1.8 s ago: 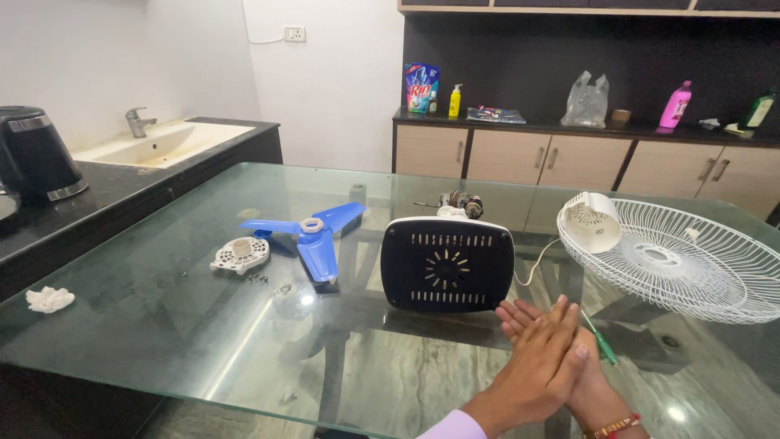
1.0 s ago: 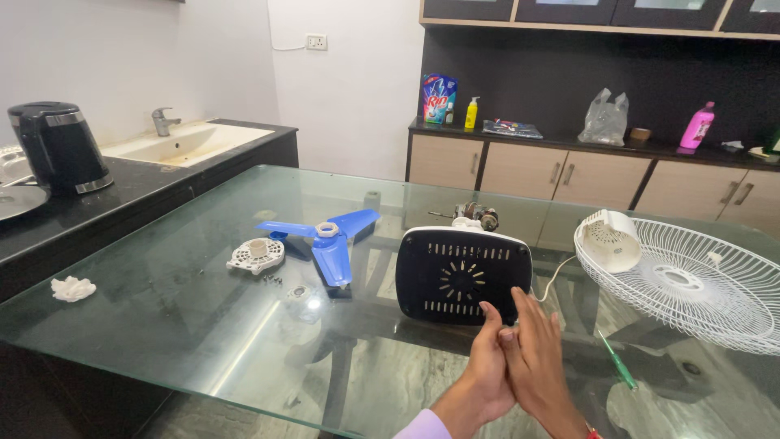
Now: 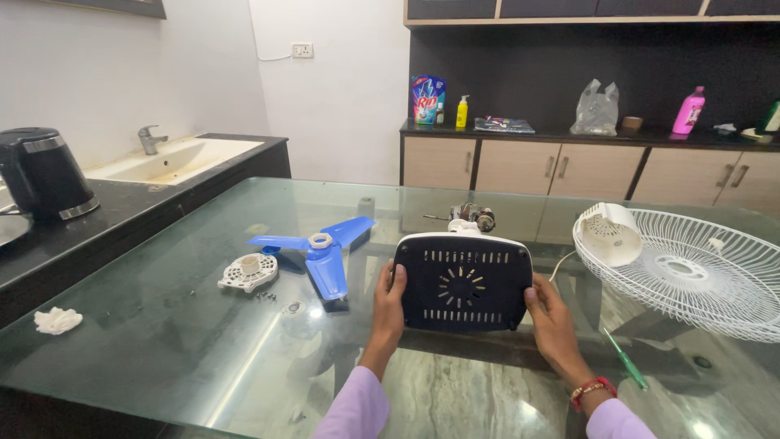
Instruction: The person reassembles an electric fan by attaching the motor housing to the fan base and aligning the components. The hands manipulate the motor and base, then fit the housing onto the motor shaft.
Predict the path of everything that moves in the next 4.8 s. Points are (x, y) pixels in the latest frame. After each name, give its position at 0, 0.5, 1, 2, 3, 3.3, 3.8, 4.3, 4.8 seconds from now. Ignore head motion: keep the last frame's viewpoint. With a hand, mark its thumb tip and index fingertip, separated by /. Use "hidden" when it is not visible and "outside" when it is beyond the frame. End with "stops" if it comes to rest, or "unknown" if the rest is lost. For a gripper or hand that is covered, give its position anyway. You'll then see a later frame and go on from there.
white fan stand with exposed motor: (462, 267) (474, 274) (473, 285) (490, 271) (539, 267) (537, 268) (534, 269) (530, 266) (525, 267)
left hand: (397, 266)/(401, 260) (389, 268)/(414, 274) (390, 272)/(404, 275) (468, 237)/(459, 253) (467, 224)/(477, 245) (473, 219)/(480, 235) (476, 223)/(468, 232) (471, 222)/(464, 234) (464, 209)/(462, 217)
right hand: (528, 289)/(525, 275) (548, 288)/(540, 302) (545, 292)/(542, 277) (552, 282)/(551, 263) (621, 266)/(613, 258) (619, 269)/(612, 256) (614, 269)/(605, 255) stops

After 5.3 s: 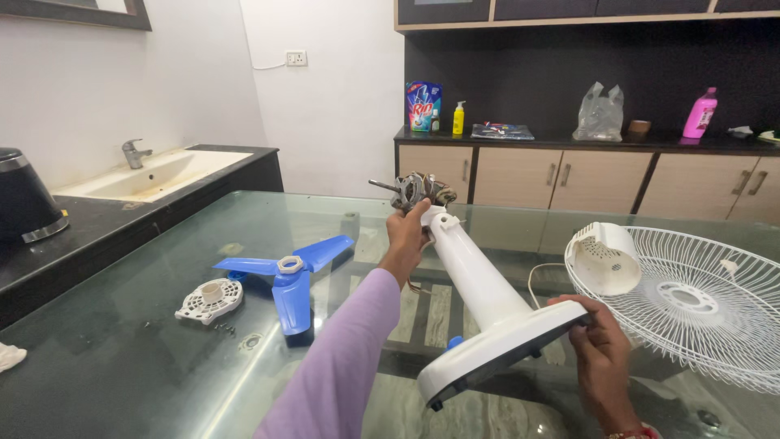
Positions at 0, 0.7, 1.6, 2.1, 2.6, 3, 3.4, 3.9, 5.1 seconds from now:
white fan stand with exposed motor: (481, 287) (453, 275) (452, 293) (452, 306) (452, 311) (451, 315) (446, 307) stops
left hand: (427, 201)/(425, 206) (431, 173)/(424, 165) (463, 201)/(438, 164) (466, 212)/(439, 169) (469, 214)/(454, 172) (481, 236)/(429, 167) (467, 237)/(437, 192) stops
right hand: (573, 327)/(565, 298) (531, 352)/(517, 322) (525, 380)/(501, 347) (520, 372)/(499, 351) (545, 353)/(526, 331) (553, 287)/(546, 262) (508, 212)/(518, 200) (508, 198)/(513, 197) (506, 184)/(505, 181)

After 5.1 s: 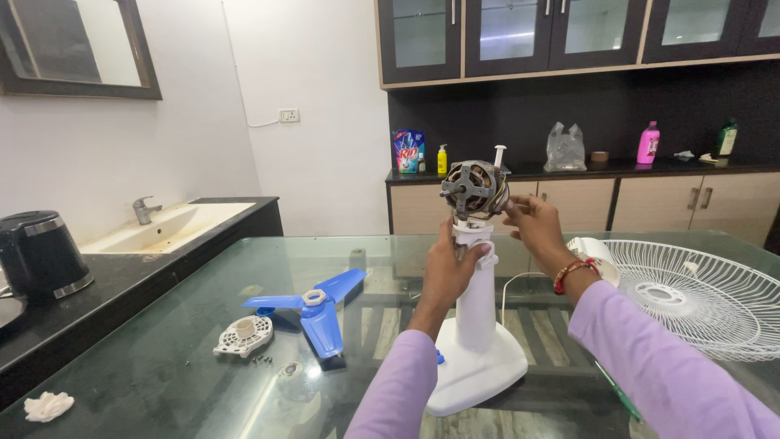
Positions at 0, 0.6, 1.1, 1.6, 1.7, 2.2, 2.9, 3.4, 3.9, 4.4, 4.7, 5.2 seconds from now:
white fan stand with exposed motor: (475, 301) (478, 294) (478, 294) (478, 294) (478, 294) (478, 294) (478, 297) (479, 297) (494, 300) (516, 292) (521, 289) (525, 290)
green screwdriver: (622, 395) (622, 395) (622, 395) (622, 395) (620, 392) (615, 383) (708, 402) (717, 414) stops
left hand: (486, 245)/(454, 213) (513, 285)/(489, 245) (577, 336)/(568, 291) (493, 291)/(528, 331) (498, 294)/(528, 317) (454, 337)/(449, 322) (440, 357)/(412, 319) (445, 359)/(423, 338) (483, 363)/(446, 347) (535, 383)/(486, 356) (552, 386)/(505, 366) (494, 342)/(484, 331)
right hand: (508, 204)/(506, 203) (546, 296)/(530, 286) (612, 271)/(546, 284) (526, 333)/(518, 296) (531, 340)/(531, 300) (608, 393)/(608, 369) (702, 412)/(707, 393) (510, 420)/(520, 367) (501, 380)/(520, 344) (551, 361)/(538, 328) (558, 345)/(546, 311) (568, 348)/(566, 337)

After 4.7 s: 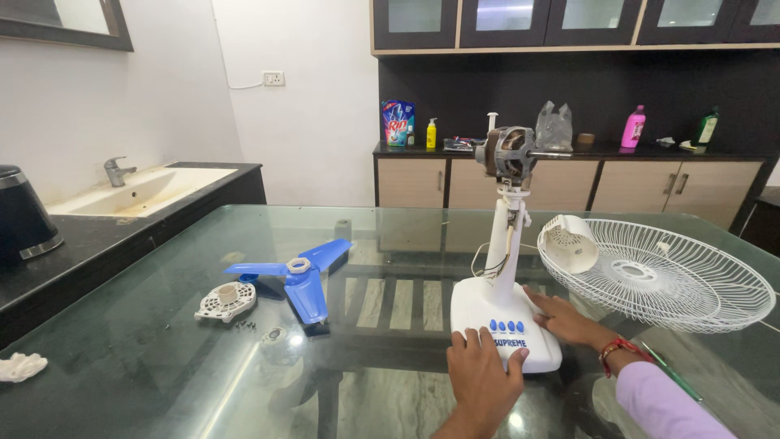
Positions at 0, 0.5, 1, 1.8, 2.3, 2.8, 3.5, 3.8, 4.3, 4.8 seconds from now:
white fan stand with exposed motor: (502, 260) (505, 261) (499, 258) (497, 258) (498, 261) (499, 258) (508, 258) (508, 259) (496, 258) (480, 254)
left hand: (526, 351)/(483, 333) (474, 310)/(464, 300) (537, 200)/(490, 186) (515, 195)/(501, 195) (517, 194)/(490, 192) (534, 181)/(446, 170) (531, 179)/(463, 140) (531, 183)/(468, 139) (520, 180)/(454, 143) (495, 179)/(422, 147)
right hand: (533, 315)/(524, 283) (543, 317)/(542, 308) (535, 315)/(538, 310) (481, 370)/(490, 319) (515, 369)/(502, 319) (539, 355)/(524, 310) (492, 355)/(522, 304) (492, 352)/(541, 303) (503, 344)/(560, 298) (538, 314)/(552, 311)

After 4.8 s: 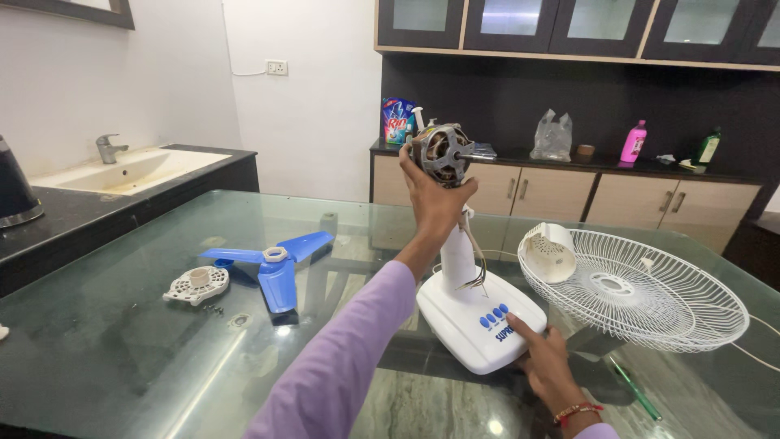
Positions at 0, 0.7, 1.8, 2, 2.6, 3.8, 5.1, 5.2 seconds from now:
white fan stand with exposed motor: (458, 256) (446, 254) (460, 266) (458, 269) (453, 279) (456, 288) stops
left hand: (474, 181)/(405, 145) (355, 123)/(408, 139) (317, 197)/(361, 204) (318, 218)/(354, 222) (322, 263)/(310, 271) (337, 288)/(324, 270) (318, 289)/(305, 277) (321, 289)/(305, 278)
right hand: (512, 320)/(528, 318) (509, 316)/(532, 314) (540, 300)/(578, 282) (540, 300)/(579, 280) (531, 301)/(569, 276) (527, 304)/(566, 275) (606, 306)/(622, 298) (598, 308)/(616, 295)

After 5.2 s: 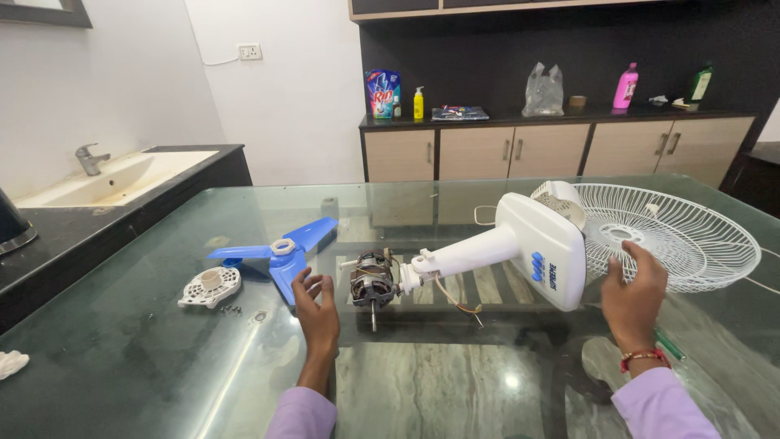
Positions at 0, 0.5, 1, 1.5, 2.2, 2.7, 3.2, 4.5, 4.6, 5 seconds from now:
left hand: (329, 276)/(310, 266) (383, 294)/(351, 260) (382, 293)/(354, 261) (373, 290)/(353, 262) (366, 290)/(352, 267) (362, 289)/(350, 268) (360, 291)/(348, 270) (353, 291)/(350, 276) (351, 290)/(350, 275) (352, 295)/(349, 281)
right hand: (608, 258)/(625, 243) (637, 281)/(614, 261) (651, 283)/(631, 264) (651, 272)/(630, 256) (489, 279)/(483, 260) (446, 288)/(449, 252) (443, 289)/(450, 254) (486, 264)/(476, 261) (487, 264)/(479, 262) (480, 265)/(477, 263)

